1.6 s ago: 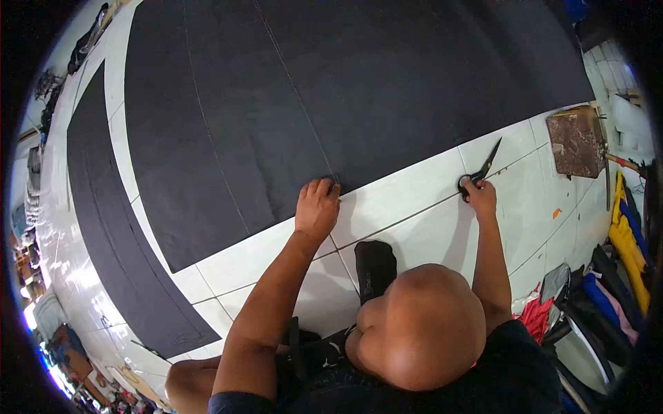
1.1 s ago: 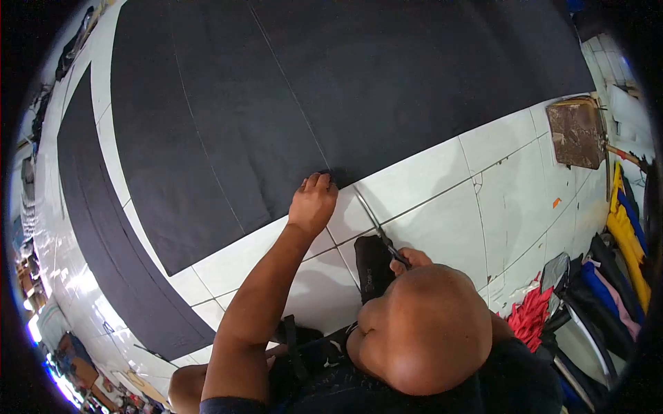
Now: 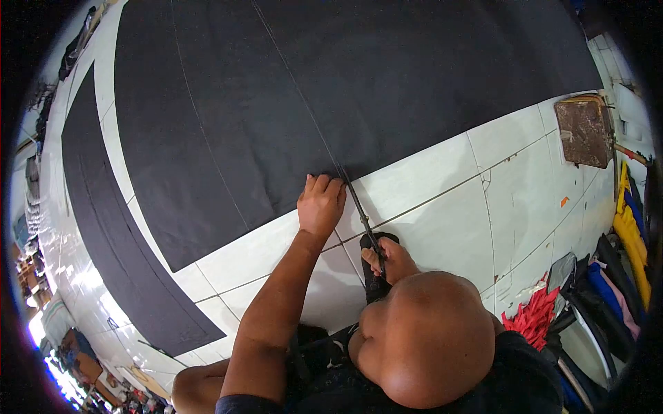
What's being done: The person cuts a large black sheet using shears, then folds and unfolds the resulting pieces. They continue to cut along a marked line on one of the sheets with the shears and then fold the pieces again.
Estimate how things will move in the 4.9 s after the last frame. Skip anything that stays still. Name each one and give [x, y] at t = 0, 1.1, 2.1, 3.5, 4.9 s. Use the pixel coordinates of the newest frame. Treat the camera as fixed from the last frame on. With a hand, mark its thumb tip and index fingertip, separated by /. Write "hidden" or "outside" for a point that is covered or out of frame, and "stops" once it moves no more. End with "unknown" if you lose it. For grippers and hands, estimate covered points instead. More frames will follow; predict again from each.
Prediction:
black shears: [366, 225] [365, 222] [354, 200] [329, 144] [289, 61]
black sheet panel with chalk lines: [212, 119] [208, 119] [199, 119] [190, 97] [189, 75]
left hand: [341, 186]/[340, 184] [340, 188]/[339, 184] [339, 189]/[338, 184] [339, 205]/[337, 190] [337, 206]/[338, 183]
right hand: [363, 250]/[373, 259] [362, 247]/[372, 254] [348, 228]/[363, 235] [318, 172]/[344, 184] [277, 78]/[303, 94]

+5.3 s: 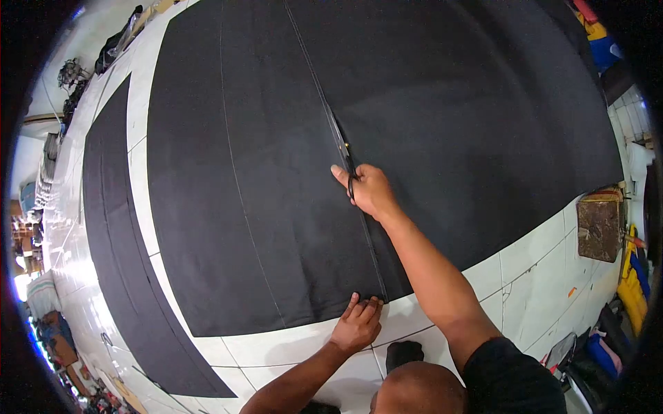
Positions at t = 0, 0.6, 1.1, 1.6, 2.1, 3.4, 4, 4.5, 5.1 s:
black shears: [346, 151] [326, 102] [324, 93] [321, 84] [309, 56] [293, 14] [293, 16] [286, 2] outside
left hand: [377, 322]/[381, 304] [377, 322]/[381, 304] [319, 157]/[306, 145] [313, 145]/[295, 135] [313, 144]/[294, 135] [272, 56]/[264, 55] [274, 25]/[262, 20] stops
right hand: [335, 172]/[355, 186] [313, 114]/[333, 131] [310, 103]/[327, 122] [309, 98]/[328, 112] [297, 66]/[315, 79] [282, 21]/[297, 31] [284, 24]/[297, 31] [279, 9]/[291, 14] outside

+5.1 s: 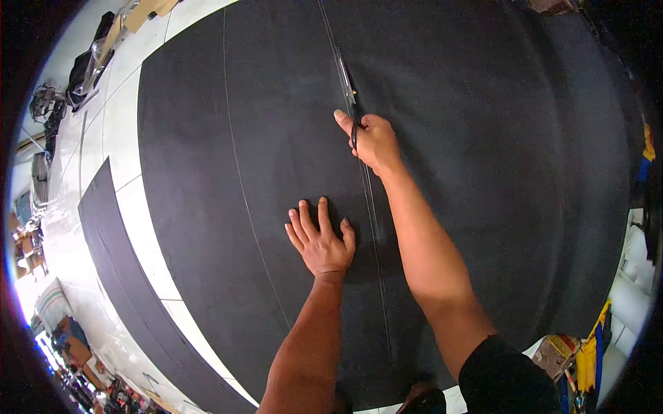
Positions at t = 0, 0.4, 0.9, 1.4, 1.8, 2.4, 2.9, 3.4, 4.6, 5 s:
black shears: [351, 98] [336, 45] [317, 1] outside outside outside [473, 257] [452, 316] hidden outside
black sheet panel with chalk lines: [249, 197] [249, 197] [249, 197] [249, 197] [249, 197] [249, 197] [249, 197] [249, 197] [249, 197] [306, 404]
right hand: [337, 116]/[358, 136] [325, 68]/[343, 90] [313, 31]/[331, 48] [305, 9]/[321, 25] outside/[317, 17] outside/[316, 14] [442, 278]/[467, 261] [433, 319]/[458, 309] [444, 393]/[448, 394] [431, 411]/[437, 408]

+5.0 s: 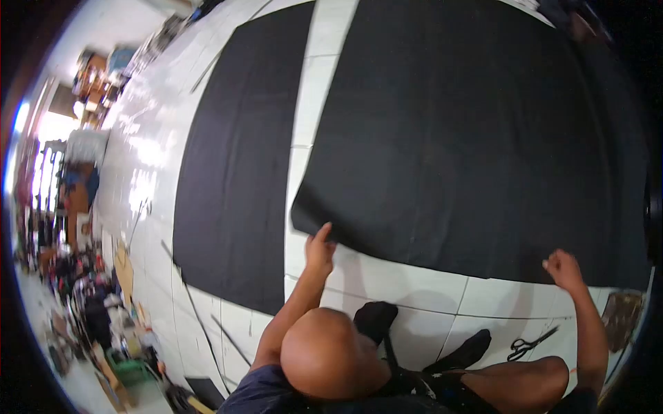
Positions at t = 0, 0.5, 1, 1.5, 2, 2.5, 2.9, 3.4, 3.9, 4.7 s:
black sheet panel with chalk lines: [425, 135] [412, 139] [419, 144] [410, 125] [409, 124] [335, 132] [309, 140] [266, 146] [242, 144] [233, 140]
left hand: [329, 225]/[324, 228] [269, 244]/[250, 245] [289, 255]/[267, 253] [311, 224]/[296, 230] [307, 197]/[303, 189] [204, 238]/[202, 234] [244, 325]/[251, 323] [240, 306]/[240, 303] [232, 284]/[234, 285] [239, 267]/[218, 267]
right hand: [546, 267]/[553, 263] [465, 208]/[485, 198] [473, 203]/[494, 196] [483, 204]/[508, 200] [491, 198]/[508, 196] [393, 235]/[405, 229] [382, 217]/[377, 227] [328, 196]/[340, 185] [292, 239]/[297, 230] [506, 244]/[510, 235]

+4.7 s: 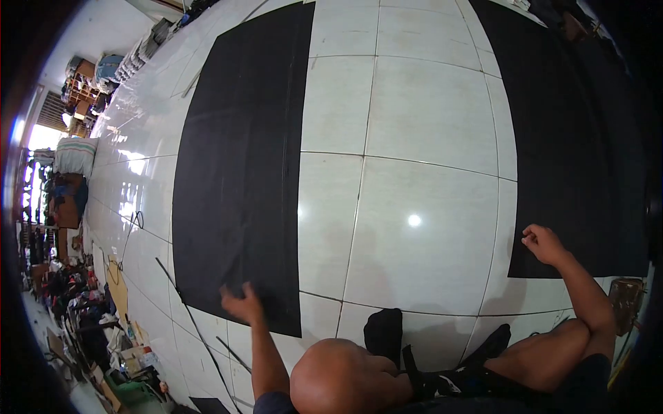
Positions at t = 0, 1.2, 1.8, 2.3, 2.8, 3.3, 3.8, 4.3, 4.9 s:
large black sheet: [575, 150] [575, 150] [611, 194] [603, 173] [561, 147] [491, 133] [492, 133] [543, 171] [535, 158]
left hand: [248, 286]/[225, 287] [340, 230]/[332, 207] [539, 218]/[516, 207] [520, 117]/[510, 122] [365, 159]/[356, 165] [314, 199]/[302, 200] [346, 201]/[332, 198] [341, 211]/[329, 209] [337, 206]/[328, 206]
right hand: [526, 244]/[528, 235] [551, 283]/[551, 263] [553, 268]/[553, 262] [597, 234]/[605, 226] [573, 254]/[574, 241] [539, 274]/[536, 263] [574, 268]/[578, 254] [565, 289]/[571, 269] [555, 292]/[565, 270]

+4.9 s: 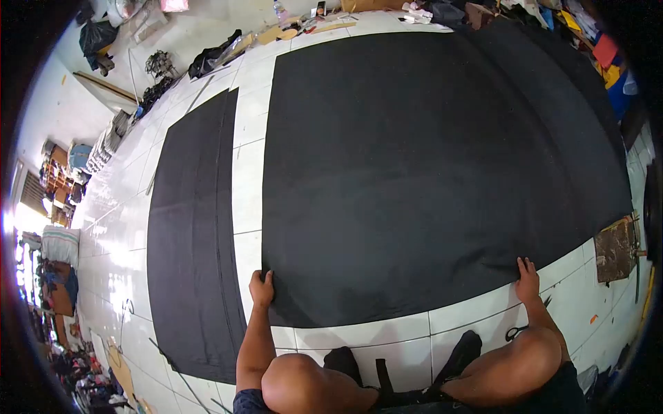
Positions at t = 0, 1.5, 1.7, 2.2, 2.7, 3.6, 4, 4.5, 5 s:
black sheet panel with chalk lines: [189, 228] [178, 252] [179, 251] [181, 243] [242, 257] [301, 226] [310, 221] [312, 200] [315, 186]
large black sheet: [440, 171] [355, 174] stops
left hand: [270, 272]/[265, 274] [223, 310]/[220, 305] [217, 307]/[217, 306] [218, 291]/[215, 278] [354, 334]/[360, 320] [246, 318]/[243, 318] [237, 292]/[232, 285] [241, 263]/[234, 259] [245, 237]/[235, 231]
right hand: [518, 282]/[521, 258] [510, 270]/[519, 257] [508, 271]/[517, 257] [491, 244]/[492, 226] [328, 265]/[346, 257] [418, 311]/[428, 307] [404, 277]/[412, 279] [393, 246]/[407, 240] [410, 221]/[412, 217]

